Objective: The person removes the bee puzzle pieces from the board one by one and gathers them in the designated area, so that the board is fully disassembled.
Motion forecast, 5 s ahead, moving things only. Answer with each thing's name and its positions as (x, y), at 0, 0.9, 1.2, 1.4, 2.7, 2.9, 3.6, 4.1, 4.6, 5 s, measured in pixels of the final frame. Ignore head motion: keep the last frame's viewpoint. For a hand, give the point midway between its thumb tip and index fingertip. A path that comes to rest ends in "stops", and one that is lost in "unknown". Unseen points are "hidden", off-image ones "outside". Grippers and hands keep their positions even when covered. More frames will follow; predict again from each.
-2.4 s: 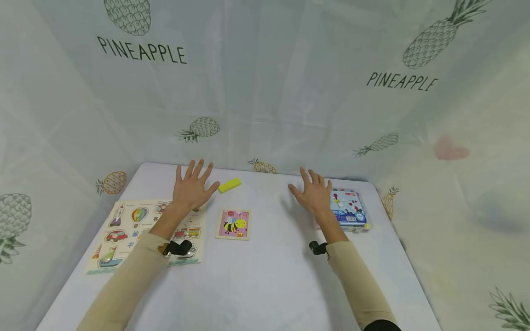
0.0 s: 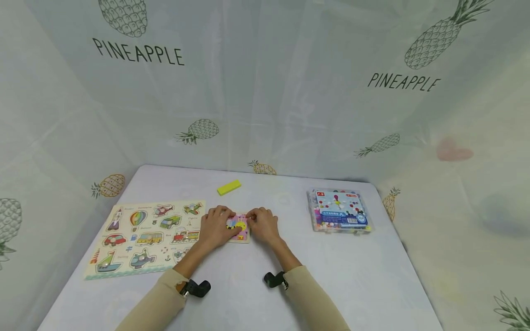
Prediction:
pink corner jigsaw piece with yellow patch: (243, 218) (243, 218) (243, 217) (243, 217) (244, 217) (244, 216) (248, 212) (282, 211) stops
right hand: (247, 221) (247, 220) (246, 220) (246, 220) (246, 219) (245, 219) (251, 212) (283, 211) (291, 211) (291, 210)

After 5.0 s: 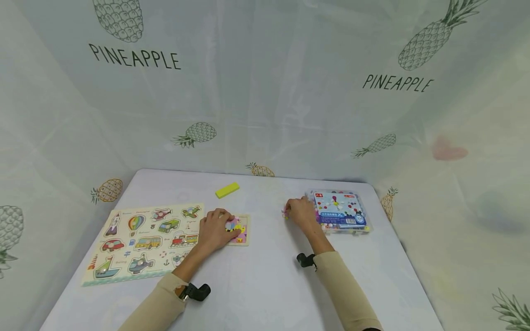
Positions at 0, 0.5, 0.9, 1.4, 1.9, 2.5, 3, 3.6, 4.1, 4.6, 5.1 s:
right hand: (290, 212) (289, 214) (288, 214) (269, 217) (243, 222) stops

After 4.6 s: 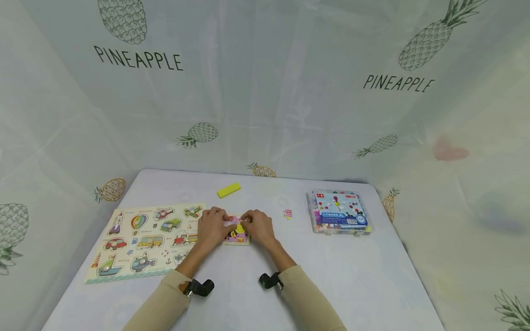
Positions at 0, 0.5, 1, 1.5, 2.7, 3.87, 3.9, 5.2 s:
pink edge jigsaw piece with red patch: (235, 220) (236, 219) (246, 210) (271, 213) stops
right hand: (241, 223) (241, 223) (253, 213) (279, 212) (283, 215) stops

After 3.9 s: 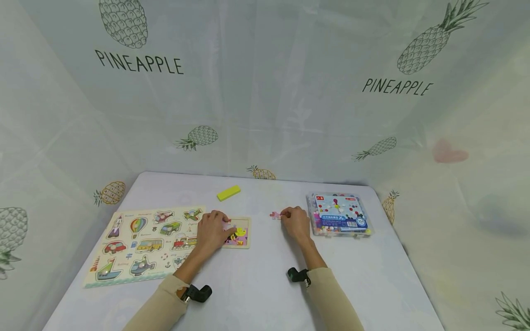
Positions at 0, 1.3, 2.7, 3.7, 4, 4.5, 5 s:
right hand: (283, 218) (283, 217) (231, 229) stops

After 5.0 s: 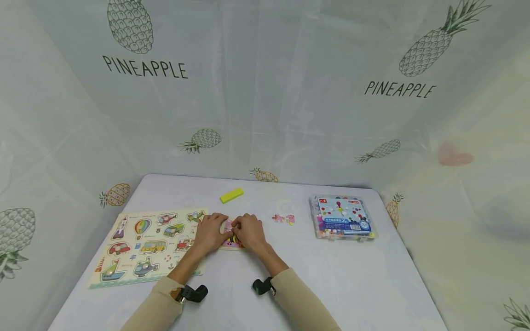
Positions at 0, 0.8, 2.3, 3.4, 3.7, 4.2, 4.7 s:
pale pink corner jigsaw piece: (229, 225) (256, 216) (268, 217) stops
right hand: (232, 230) (260, 220) (271, 219) (271, 219) (261, 225) (246, 237) (246, 238)

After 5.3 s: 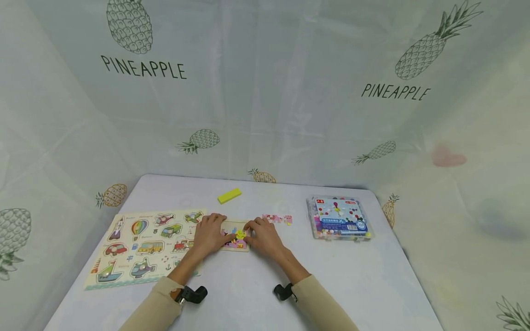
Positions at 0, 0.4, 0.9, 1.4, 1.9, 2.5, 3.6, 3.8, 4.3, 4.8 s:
yellow bee-face jigsaw piece: (240, 234) (240, 235) (240, 234) (268, 231) (285, 231) stops
right hand: (244, 238) (244, 237) (244, 234) (273, 230) (291, 230) (294, 230) (293, 229) (293, 230) (291, 229) (247, 234)

